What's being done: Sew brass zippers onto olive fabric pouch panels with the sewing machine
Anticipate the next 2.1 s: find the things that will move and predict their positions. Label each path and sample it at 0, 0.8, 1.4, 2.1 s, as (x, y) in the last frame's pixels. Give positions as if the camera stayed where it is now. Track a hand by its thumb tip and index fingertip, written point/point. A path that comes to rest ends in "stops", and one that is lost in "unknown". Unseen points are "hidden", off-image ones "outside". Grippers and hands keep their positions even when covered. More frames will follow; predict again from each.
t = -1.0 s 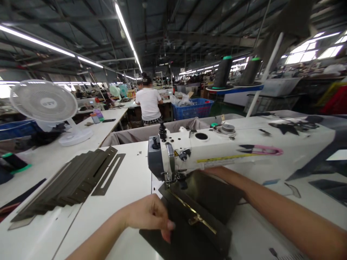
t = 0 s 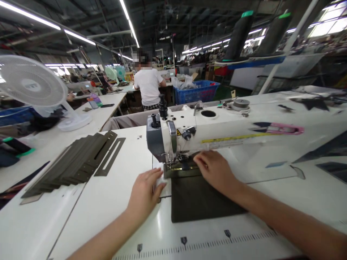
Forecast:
left hand: (166, 184)/(168, 178) (165, 178)/(171, 176) (165, 175)/(169, 176) (165, 174)/(169, 175)

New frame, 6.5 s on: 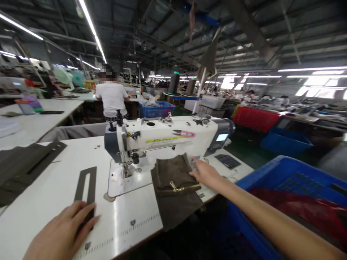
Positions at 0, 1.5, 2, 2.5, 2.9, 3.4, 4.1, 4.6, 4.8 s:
olive pouch panel with brass zipper: (176, 184) (139, 222) (137, 221) (147, 212) (142, 212) (147, 214) (147, 213) (150, 202) (151, 203)
olive slotted zipper trim strip: (85, 194) (80, 206) (80, 206) (80, 206) (80, 206) (80, 206) (94, 229) (101, 230) (102, 226)
stack of olive fabric panels: (178, 204) (204, 186) stops
left hand: (92, 222)/(91, 212) (121, 205)/(126, 193) (118, 246)/(118, 204) (127, 247)/(124, 197) (127, 252)/(124, 193) (118, 235)/(116, 232) outside/(100, 233) outside/(102, 224) (92, 234)/(105, 207)
right hand: (192, 170)/(188, 162) (197, 172)/(198, 170) (144, 186)/(154, 192) (153, 176)/(153, 175) (135, 209)/(135, 184) (130, 207)/(127, 190) (130, 209)/(122, 195) (135, 199)/(128, 186) (136, 199)/(130, 187)

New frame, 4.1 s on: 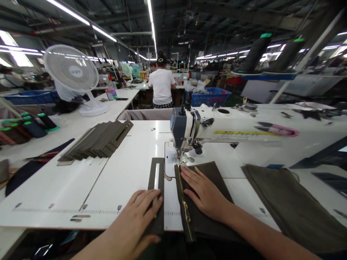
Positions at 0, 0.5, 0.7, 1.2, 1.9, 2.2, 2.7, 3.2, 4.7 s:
olive pouch panel with brass zipper: (205, 201) (206, 191) (207, 193) (211, 198) (212, 192) (212, 185) (212, 185) (212, 188) (206, 172)
olive slotted zipper trim strip: (156, 191) (161, 194) (160, 191) (173, 204) (183, 201) (179, 190) (176, 188) (182, 193) (186, 181)
left hand: (155, 238)/(166, 199) (157, 235)/(166, 192) (158, 196)/(166, 179) (172, 180)/(180, 174) (179, 178)/(183, 173) (178, 180)/(186, 169) (183, 180)/(190, 165) (179, 178)/(185, 173) (182, 163)/(185, 161)
right hand: (187, 190)/(179, 174) (190, 182)/(183, 168) (190, 183)/(184, 169) (192, 189)/(184, 172) (189, 183)/(183, 166) (186, 183)/(181, 166) (188, 181)/(183, 165) (191, 188)/(184, 169) (191, 176)/(182, 160)

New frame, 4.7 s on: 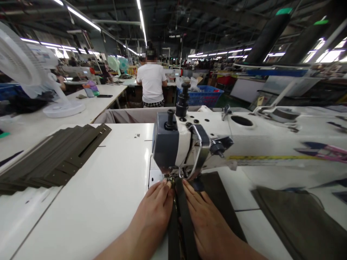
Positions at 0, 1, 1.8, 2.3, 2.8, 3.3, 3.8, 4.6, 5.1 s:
olive pouch panel with brass zipper: (209, 213) (210, 222) (210, 221) (213, 209) (207, 193) (204, 187) (205, 188) (207, 187) (210, 191)
olive slotted zipper trim strip: (179, 220) (182, 228) (178, 220) (180, 210) (179, 195) (176, 192) (174, 187) (176, 184) (177, 186)
left hand: (173, 199)/(177, 190) (174, 196)/(177, 191) (168, 217)/(177, 207) (172, 211)/(176, 204) (175, 198)/(178, 194) (169, 195)/(175, 192) (176, 214)/(176, 211) (172, 212)/(178, 210) (173, 215)/(178, 211)
right hand: (186, 216)/(173, 189) (185, 210)/(174, 187) outside outside/(179, 253) (185, 231)/(178, 226) (179, 204)/(176, 197) (179, 180)/(176, 183) (185, 175)/(183, 175) unknown

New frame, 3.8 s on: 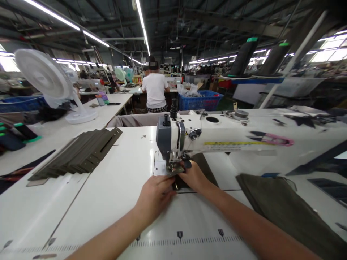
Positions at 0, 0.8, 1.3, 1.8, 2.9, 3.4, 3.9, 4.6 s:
olive pouch panel with brass zipper: (196, 172) (199, 172) (199, 173) (199, 171) (197, 171) (198, 171) (197, 168) (195, 164)
left hand: (174, 187)/(174, 186) (171, 188)/(176, 188) (173, 190)/(177, 189) (172, 190)/(176, 189) (171, 189)/(177, 185) (171, 189)/(176, 186) (170, 181)/(175, 179) (169, 175)/(173, 173)
right hand: (178, 168)/(176, 170) (183, 165)/(182, 166) unknown

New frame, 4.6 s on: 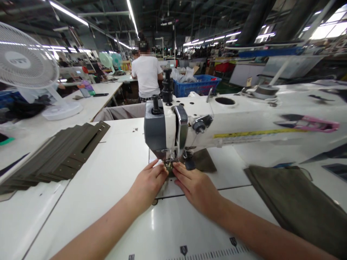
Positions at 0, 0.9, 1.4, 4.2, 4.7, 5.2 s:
olive pouch panel with brass zipper: (196, 161) (195, 160) (196, 160) (207, 199) (204, 190) (207, 195)
olive slotted zipper trim strip: (170, 166) (168, 166) (169, 167) (196, 170) (192, 166) (193, 166)
left hand: (166, 177)/(171, 173) (165, 172)/(168, 172) (164, 171)/(168, 170) (219, 220)/(238, 214) (223, 221)/(233, 205) (171, 185)/(172, 183)
right hand: (179, 178)/(172, 171) (176, 170)/(172, 171) (180, 170)/(175, 168) unknown

